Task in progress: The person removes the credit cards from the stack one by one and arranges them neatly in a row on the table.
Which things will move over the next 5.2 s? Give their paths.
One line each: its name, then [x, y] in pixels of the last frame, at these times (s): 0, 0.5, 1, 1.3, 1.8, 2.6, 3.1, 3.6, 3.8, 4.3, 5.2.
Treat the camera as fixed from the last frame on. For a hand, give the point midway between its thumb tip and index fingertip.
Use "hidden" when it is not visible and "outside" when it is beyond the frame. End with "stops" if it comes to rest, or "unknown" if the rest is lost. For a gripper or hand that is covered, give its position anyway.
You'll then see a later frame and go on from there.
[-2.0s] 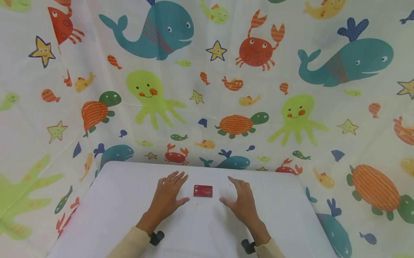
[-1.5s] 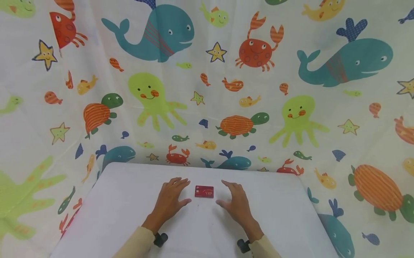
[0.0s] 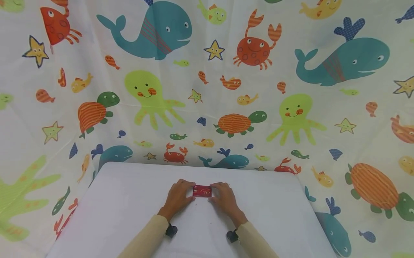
dark red VIP card: [202, 191] [202, 191] [202, 191] [202, 191] [200, 191] [194, 194] [191, 198] [187, 200] [185, 201] [182, 204] [174, 208]
left hand: [192, 192] [192, 191] [192, 191] [191, 190] [190, 192] [184, 195] [179, 199] [175, 202] [174, 203] [170, 205] [161, 210]
right hand: [206, 192] [204, 192] [204, 192] [204, 192] [203, 192] [198, 195] [193, 198] [190, 200] [189, 201] [185, 204] [176, 208]

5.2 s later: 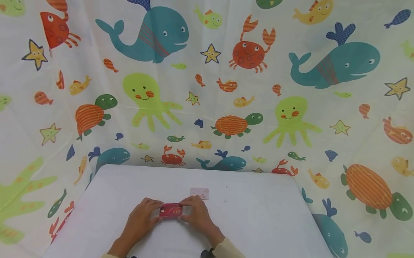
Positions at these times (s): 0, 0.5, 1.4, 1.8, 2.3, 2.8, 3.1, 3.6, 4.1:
dark red VIP card: [171, 211] [167, 213] [155, 217] [151, 217] [147, 220] [143, 223] stops
left hand: [159, 212] [154, 216] [143, 220] [138, 221] [134, 224] [130, 226] [130, 227] [132, 226] [140, 218]
right hand: [174, 211] [169, 213] [158, 217] [153, 218] [149, 220] [146, 223] [146, 224] [147, 222] [155, 216]

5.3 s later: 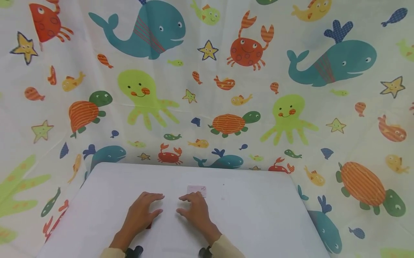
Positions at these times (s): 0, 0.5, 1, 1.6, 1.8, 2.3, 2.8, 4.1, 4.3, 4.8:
left hand: [159, 203] [164, 200] [170, 199] [178, 197] [180, 197] [183, 195] [186, 193] stops
right hand: [174, 204] [178, 201] [182, 199] [189, 197] [191, 196] [194, 195] [198, 194] stops

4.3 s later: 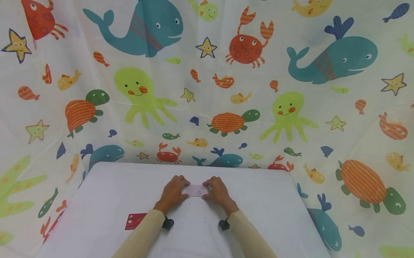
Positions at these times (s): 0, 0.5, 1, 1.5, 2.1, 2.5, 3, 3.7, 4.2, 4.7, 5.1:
pale pink card: [196, 190] [196, 189] [194, 190] [193, 191] [192, 193] [191, 194] [187, 197] [182, 201] [179, 207] [177, 209] [176, 211]
left hand: [186, 191] [185, 190] [184, 191] [183, 192] [182, 195] [179, 196] [176, 198] [170, 203] [168, 208] [166, 211] [165, 213]
right hand: [199, 191] [198, 191] [197, 191] [196, 192] [194, 194] [192, 195] [190, 197] [185, 201] [183, 206] [181, 210] [179, 211]

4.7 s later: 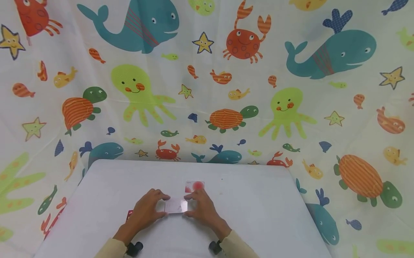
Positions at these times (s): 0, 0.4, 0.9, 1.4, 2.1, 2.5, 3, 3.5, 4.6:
pale pink card: [176, 206] [175, 207] [172, 209] [171, 211] stops
left hand: [165, 207] [164, 209] [162, 212] [160, 214] [157, 215] [158, 216] [158, 216] [160, 214] [167, 207]
right hand: [179, 206] [178, 208] [177, 210] [175, 213] [172, 214] [172, 215] [172, 215] [174, 212] [180, 209]

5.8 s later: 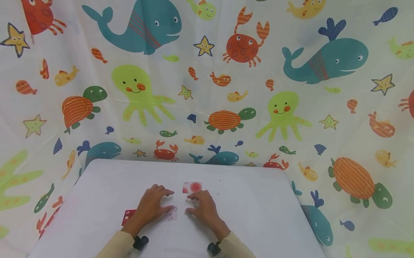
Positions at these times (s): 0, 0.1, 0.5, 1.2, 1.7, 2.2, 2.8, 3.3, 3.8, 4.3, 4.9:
right hand: [182, 204] [183, 203] [185, 202] [188, 201] [190, 200] [191, 200] [192, 198] [194, 196] [195, 194] [196, 192] [195, 189]

